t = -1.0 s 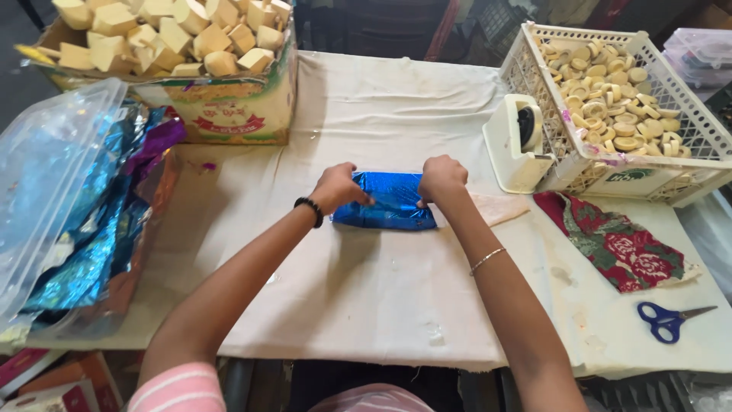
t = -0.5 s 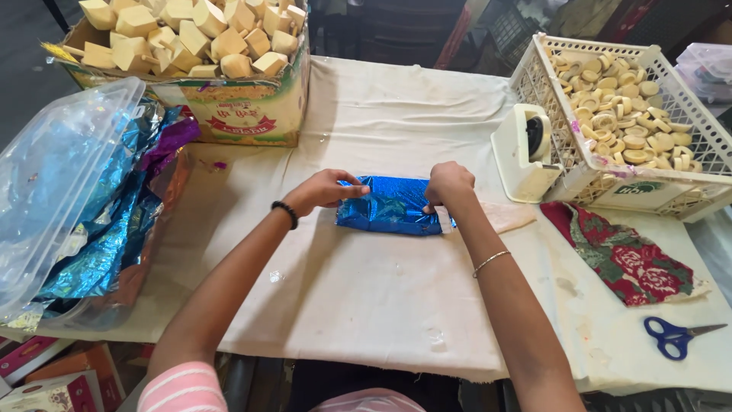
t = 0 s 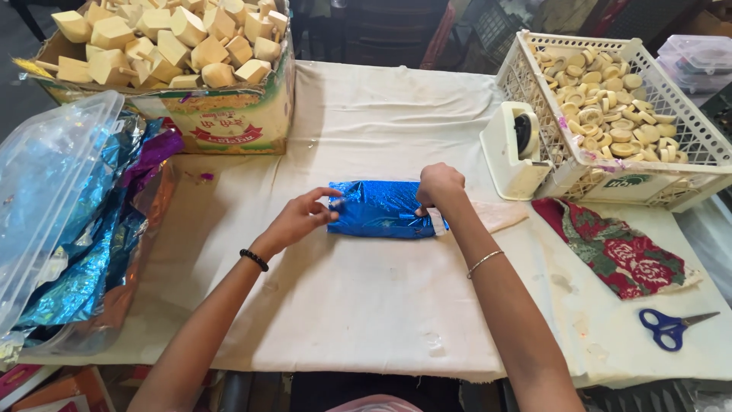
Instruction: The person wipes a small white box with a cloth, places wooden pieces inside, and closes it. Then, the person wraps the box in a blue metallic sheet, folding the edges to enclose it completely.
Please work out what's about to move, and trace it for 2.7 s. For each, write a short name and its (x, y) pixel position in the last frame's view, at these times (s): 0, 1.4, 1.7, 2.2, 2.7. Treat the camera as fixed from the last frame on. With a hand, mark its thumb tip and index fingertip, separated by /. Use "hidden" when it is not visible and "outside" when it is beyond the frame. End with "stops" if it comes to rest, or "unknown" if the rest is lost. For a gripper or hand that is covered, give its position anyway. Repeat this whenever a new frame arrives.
blue metallic sheet wrapped around a small box: (383, 209) (391, 207) (390, 205) (395, 205) (398, 208)
left hand: (338, 223)/(340, 196) (394, 247)/(395, 214) (397, 245)/(398, 212) stops
right hand: (426, 210)/(433, 196) (448, 199)/(460, 197) (428, 230)/(445, 187) (448, 239)/(459, 206) (466, 199)/(465, 190)

